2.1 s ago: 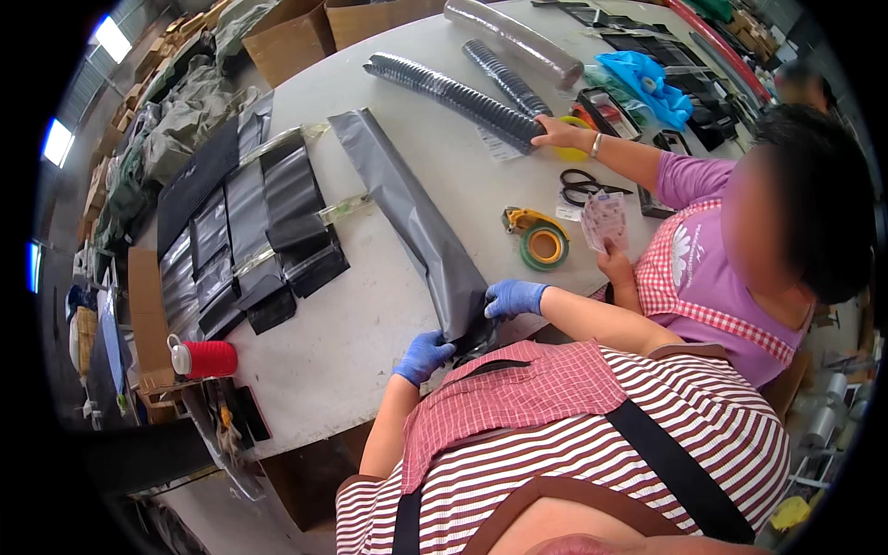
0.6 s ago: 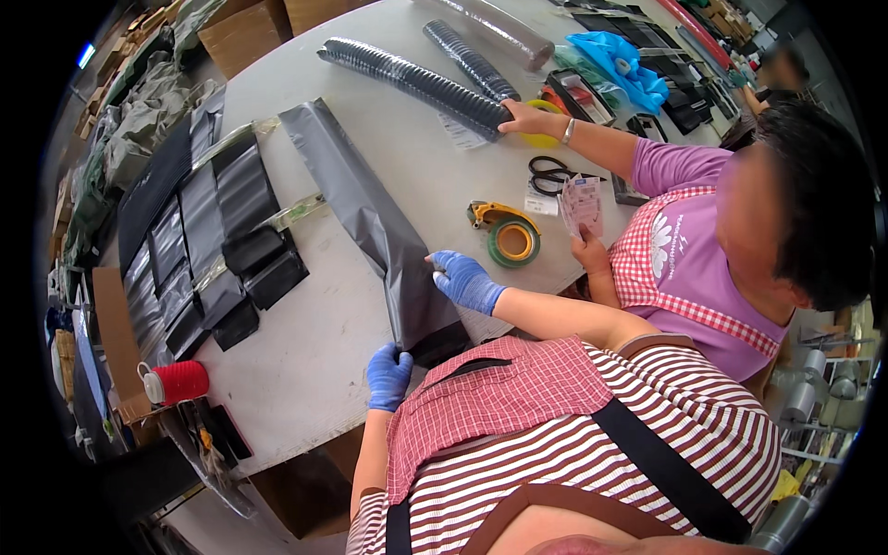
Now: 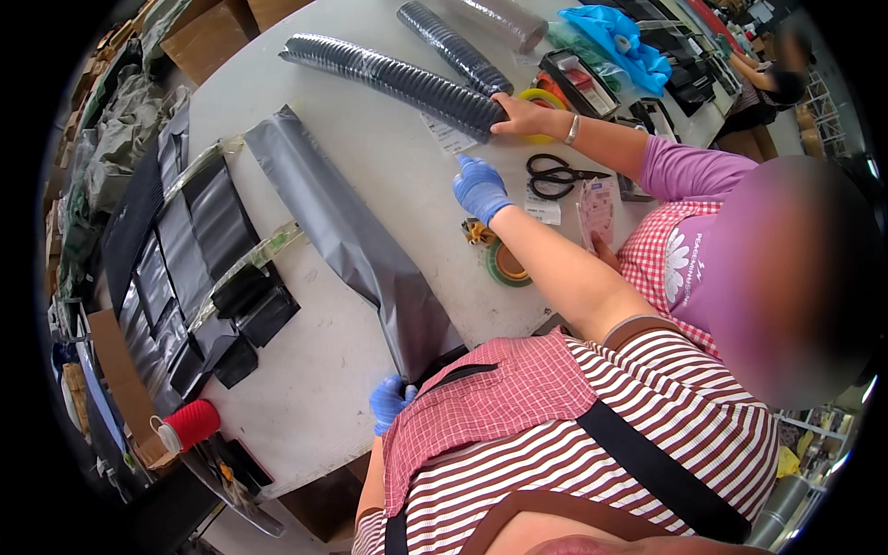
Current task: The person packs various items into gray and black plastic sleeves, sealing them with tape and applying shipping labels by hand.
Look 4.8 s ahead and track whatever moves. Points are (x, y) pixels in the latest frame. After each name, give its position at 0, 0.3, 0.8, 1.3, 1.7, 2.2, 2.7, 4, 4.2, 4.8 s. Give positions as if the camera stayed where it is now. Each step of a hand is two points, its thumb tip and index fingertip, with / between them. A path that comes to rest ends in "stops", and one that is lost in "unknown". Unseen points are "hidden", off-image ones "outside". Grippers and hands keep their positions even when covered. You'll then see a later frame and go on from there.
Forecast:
long dark ribbed roll: (395, 79) (395, 79) (395, 79) (395, 79) (395, 79) (395, 79) (395, 79) (395, 79) (395, 79) (389, 98)
left hand: (411, 385)/(404, 382) (412, 387)/(406, 387) (411, 389)/(405, 392) (412, 391)/(405, 393) (416, 390)/(409, 392) (424, 390)/(414, 386) (418, 385)/(411, 383) (405, 372)/(398, 368) (402, 372)/(395, 372) (391, 382)/(388, 378)
right hand: (460, 174)/(460, 159) (465, 168)/(460, 146) (464, 169)/(455, 144) (463, 171)/(456, 145) (464, 169)/(458, 147) (466, 168)/(462, 145) (464, 166)/(460, 140) (438, 248)/(435, 220) (444, 215)/(446, 182) (437, 150)/(461, 120)

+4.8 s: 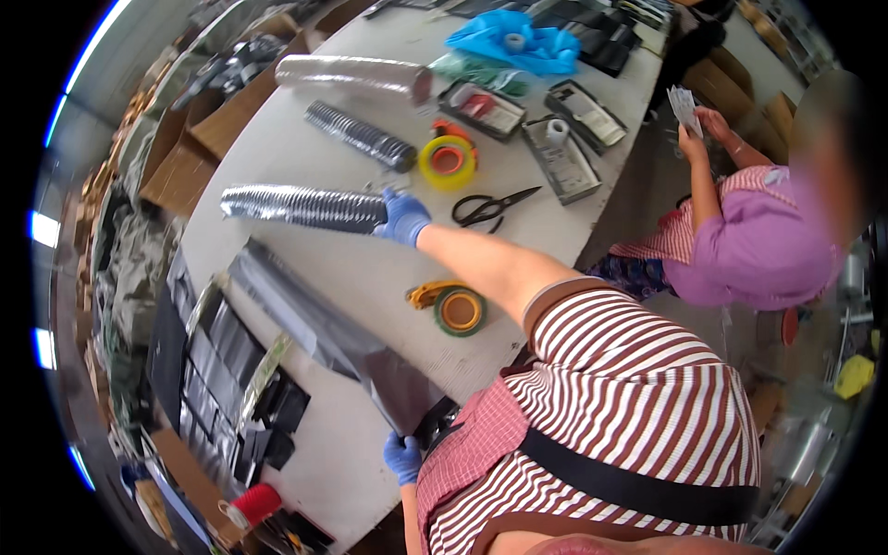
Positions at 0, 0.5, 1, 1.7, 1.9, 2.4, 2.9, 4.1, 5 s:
gray plastic sleeve package: (333, 337) (329, 342) (320, 342) (338, 334) (346, 342) (352, 345) (350, 340) (354, 354) (334, 342)
small white paper slip: hidden hidden (589, 122) (584, 99) (526, 176) (450, 418) (438, 392) hidden hidden
left hand: (408, 435)/(406, 433) (394, 437)/(395, 430) (392, 441)/(390, 432) (412, 435)/(413, 433) (435, 426)/(434, 425) (446, 417)/(439, 409) (446, 416)/(442, 409) (419, 408)/(429, 408) (377, 392)/(375, 363)
right hand: (377, 229)/(390, 191) (563, 115)/(561, 107) (601, 131)/(595, 125) (589, 98)/(588, 98) (538, 177)/(533, 175) (447, 405)/(442, 401) (440, 395)/(433, 391) (455, 430)/(452, 424) (448, 370)/(425, 372)

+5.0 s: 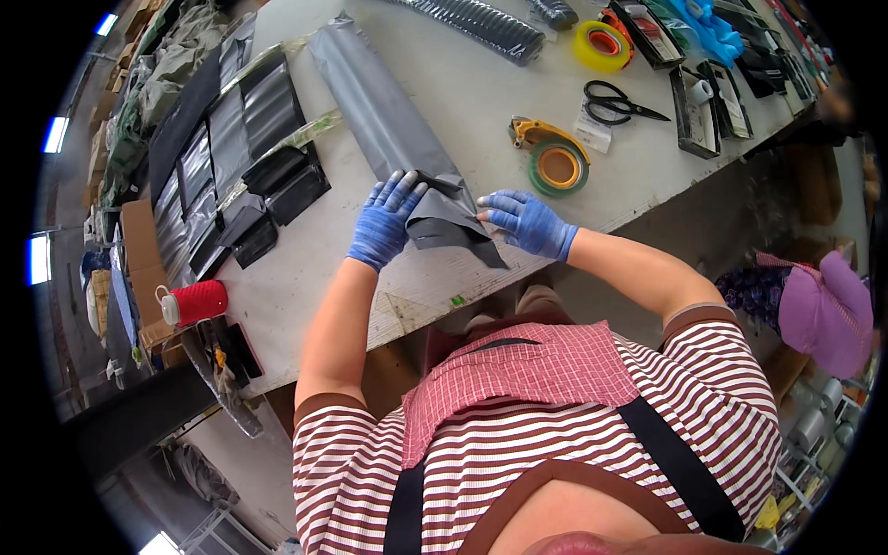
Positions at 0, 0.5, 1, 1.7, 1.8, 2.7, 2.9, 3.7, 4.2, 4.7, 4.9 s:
white shipping label: (592, 133) (592, 133) (592, 133) (584, 123) (585, 111) (449, 133) (444, 138) (472, 158) (502, 181) (395, 111) (407, 123)
left hand: (406, 220)/(425, 185) (414, 236)/(416, 248) (424, 165)/(398, 137) (442, 166)/(407, 136) (484, 150)/(465, 135) (485, 171)/(475, 157) (477, 178)/(468, 163) (453, 168)/(421, 141) (477, 194)/(482, 193) (378, 149)/(378, 140) (388, 169)/(392, 157)
right hand: (501, 228)/(481, 215) (438, 176)/(446, 172) (450, 190)/(455, 185) (592, 139)/(594, 134) (596, 134)/(597, 128) (540, 180)/(528, 186) (527, 190)/(518, 193) (522, 187)/(513, 192) (514, 198)/(514, 192) (680, 233)/(686, 236) (673, 297)/(681, 302)

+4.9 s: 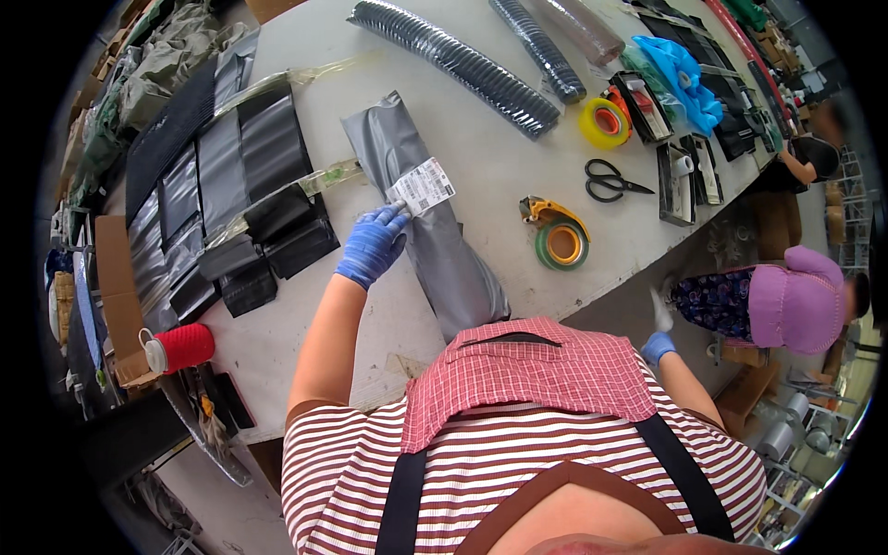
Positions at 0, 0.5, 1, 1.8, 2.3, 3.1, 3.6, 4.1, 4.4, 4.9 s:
gray plastic sleeve package: (427, 215) (422, 216) (408, 237) (418, 242) (407, 236) (393, 223) (395, 235) (383, 237) (392, 245) (428, 184)
white shipping label: (420, 187) (405, 190) (398, 216) (407, 210) (402, 211) (372, 216) (376, 212) (381, 207) (373, 208) (419, 169)
orange dispenser with green tape: (556, 233) (557, 234) (558, 246) (531, 254) (484, 254) (512, 273) (484, 276) (502, 243) (539, 221) (539, 221)
left hand: (397, 231)/(401, 220) (451, 214)/(439, 194) (451, 277)/(446, 262) (413, 264)/(413, 272) (440, 279)/(403, 257) (412, 298)/(367, 276) (433, 291)/(383, 271) (396, 274)/(362, 269) (404, 262)/(409, 256) (460, 332)/(428, 295)
right hand: (643, 343)/(649, 347) (576, 233)/(580, 216) (554, 248)/(546, 231) (540, 264)/(531, 219) (502, 257)/(487, 221) (527, 279)/(517, 239) (502, 277)/(474, 243) (491, 227)/(489, 220) (489, 181)/(487, 166) (427, 137)/(418, 154)

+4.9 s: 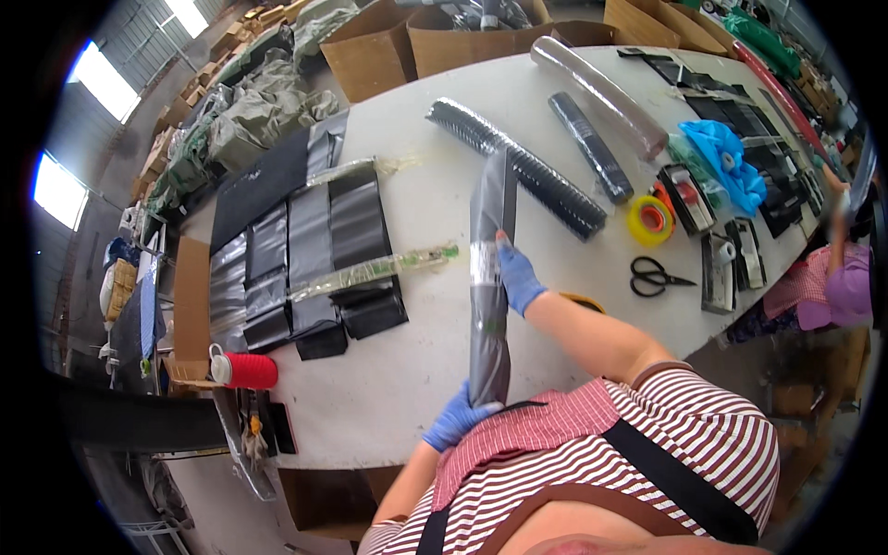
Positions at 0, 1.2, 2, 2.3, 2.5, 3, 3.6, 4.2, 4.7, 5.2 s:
long dark ribbed roll: (524, 166) (511, 162) (549, 166) (549, 166) (543, 160) (455, 212) (444, 259) (434, 252) (449, 259) (490, 301)
white shipping label: hidden hidden (607, 251) (611, 272) stops
black scissors: (658, 277) hidden (647, 272) (634, 265) stops
black plastic sleeve: hidden hidden hidden hidden hidden hidden (274, 288) (274, 266) (231, 285) (333, 265)
left hand: (501, 405)/(481, 371) (481, 309)/(478, 293) (601, 298)/(601, 277) (595, 299)/(598, 282) (540, 315)/(528, 318) (467, 308)/(471, 310) (300, 308)/(299, 302) (268, 270)/(271, 266) (187, 275)/(186, 276) unknown
right hand: (493, 236)/(487, 249) (539, 218)/(552, 181) (643, 280)/(648, 265) (616, 237)/(623, 225) (540, 226)/(565, 191) (510, 234)/(526, 230) (507, 296)/(540, 249) (507, 300)/(537, 252) (495, 268)/(535, 226) (518, 273)/(532, 245)

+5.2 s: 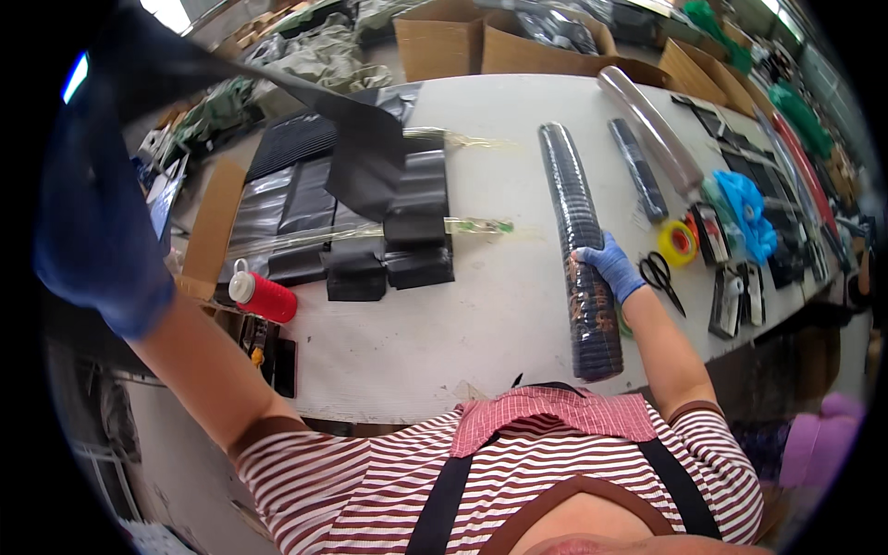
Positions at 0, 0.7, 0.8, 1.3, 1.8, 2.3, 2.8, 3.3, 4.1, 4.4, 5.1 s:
long dark ribbed roll: (583, 250) (627, 330) (615, 332) (605, 337) (618, 365) (616, 375) (632, 389) (633, 381) (607, 342) (619, 340) (553, 302)
black plastic sleeve: (408, 204) (560, 224) (560, 225) (559, 223) (560, 220) (553, 216) (557, 211) (565, 217) (544, 181) (542, 185) (511, 163)
right hand: (577, 252)/(588, 235) (602, 366)/(624, 311) (594, 374)/(617, 319) (583, 364)/(608, 314) (599, 412)/(621, 356) (604, 427)/(620, 371) (623, 434)/(635, 384) (621, 427)/(636, 376) (572, 362)/(596, 312) (580, 363)/(604, 316) (544, 253)/(564, 241)

